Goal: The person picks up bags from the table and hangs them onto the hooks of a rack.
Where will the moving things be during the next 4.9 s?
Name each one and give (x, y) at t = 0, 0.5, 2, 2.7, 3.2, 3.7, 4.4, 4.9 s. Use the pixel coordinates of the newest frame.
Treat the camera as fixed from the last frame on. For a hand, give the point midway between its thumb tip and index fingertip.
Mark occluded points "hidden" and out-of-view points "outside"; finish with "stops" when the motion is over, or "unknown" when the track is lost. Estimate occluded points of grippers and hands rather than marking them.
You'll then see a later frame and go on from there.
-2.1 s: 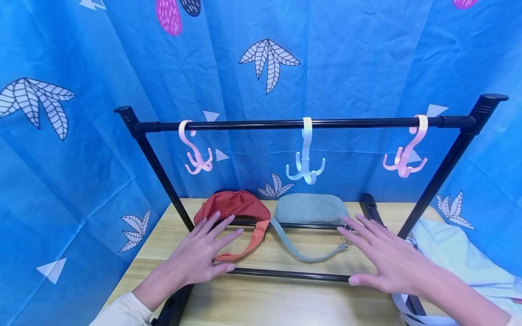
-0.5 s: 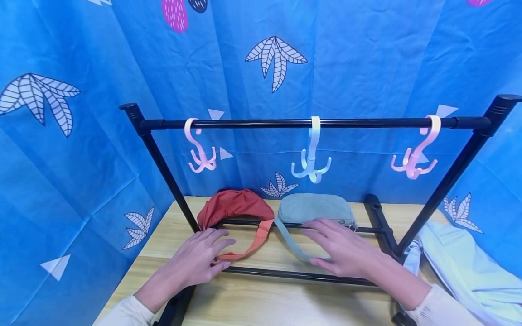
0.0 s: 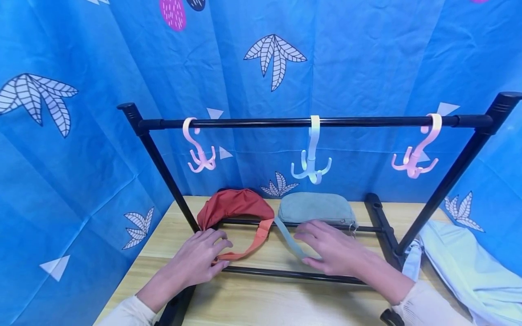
right hand: (295, 250) (286, 250) (269, 245) (259, 245) (257, 247) (255, 246) (253, 240) (254, 240)

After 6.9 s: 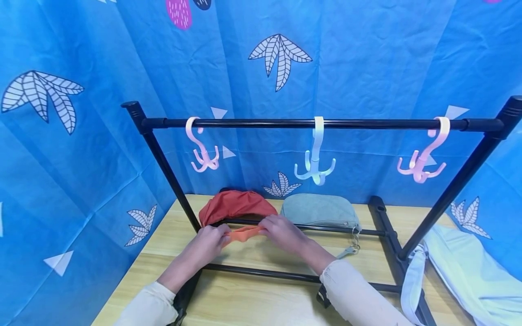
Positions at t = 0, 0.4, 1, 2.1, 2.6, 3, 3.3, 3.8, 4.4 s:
red waist bag with orange strap: (237, 206) (238, 205) (240, 207) (238, 209) (237, 210) (235, 210) (232, 214) (234, 242) (230, 233)
left hand: (227, 238) (230, 233) (230, 230) (223, 223) (218, 217) (214, 214) (210, 209) (206, 205) (199, 198)
right hand: (255, 232) (250, 231) (246, 226) (247, 217) (247, 211) (245, 208) (243, 203) (241, 199) (238, 192)

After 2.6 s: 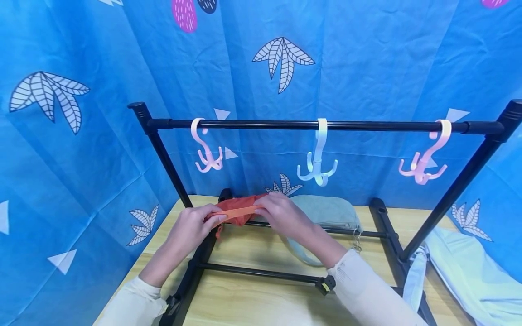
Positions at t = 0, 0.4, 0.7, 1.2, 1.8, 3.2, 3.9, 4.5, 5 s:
red waist bag with orange strap: (240, 210) (237, 211) (234, 215) (236, 242) (233, 233) (223, 211) (219, 202) stops
left hand: (221, 217) (217, 214) (213, 209) (209, 205) (203, 198) (189, 177) (181, 161) stops
right hand: (250, 211) (248, 208) (246, 204) (244, 199) (241, 193) (233, 172) (229, 158) (228, 151) (228, 153)

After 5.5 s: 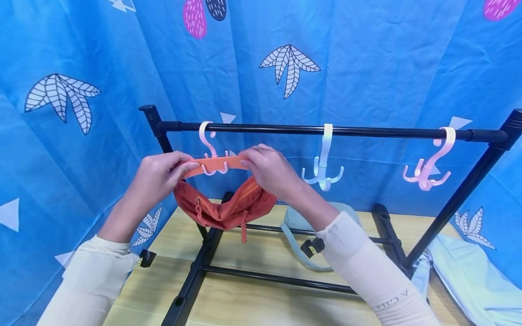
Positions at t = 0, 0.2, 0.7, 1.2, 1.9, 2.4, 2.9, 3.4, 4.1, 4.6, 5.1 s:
red waist bag with orange strap: (225, 213) (226, 216) (229, 224) (229, 227) (234, 226) (235, 231) (237, 234) (236, 234) (246, 236) (248, 227) (248, 231)
left hand: (191, 164) (192, 166) (194, 166) (196, 170) (197, 174) (195, 179) (197, 182) (195, 186) (195, 194) (195, 200) (205, 207)
right hand: (235, 162) (235, 164) (235, 167) (235, 171) (240, 180) (242, 185) (242, 189) (247, 196) (260, 202) (269, 207) (279, 213)

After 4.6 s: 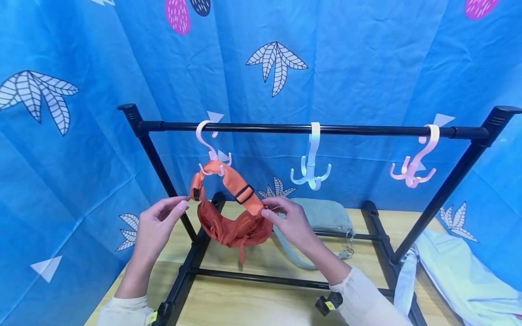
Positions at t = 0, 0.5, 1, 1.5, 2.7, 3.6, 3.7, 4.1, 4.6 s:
left hand: (182, 201) (192, 208) (205, 214) (221, 222) (250, 238) (267, 244) (270, 245) (277, 247) (285, 248)
right hand: (258, 207) (268, 213) (282, 219) (299, 229) (316, 254) (320, 259) (320, 260) stops

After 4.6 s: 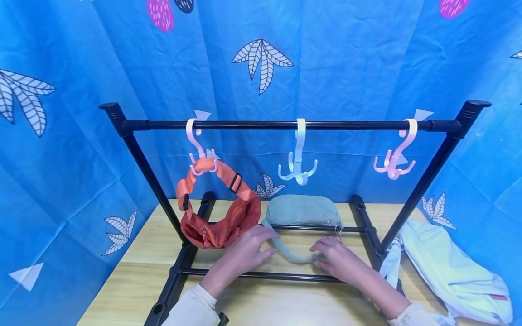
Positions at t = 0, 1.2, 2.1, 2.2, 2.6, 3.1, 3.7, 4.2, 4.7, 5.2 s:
left hand: (275, 245) (281, 249) (282, 251) (282, 252) (281, 254) (281, 253) (282, 252) (284, 244) (285, 241) (283, 234)
right hand: (311, 258) (309, 262) (310, 262) (310, 263) (310, 264) (310, 264) (310, 261) (315, 256) (318, 248) (316, 239)

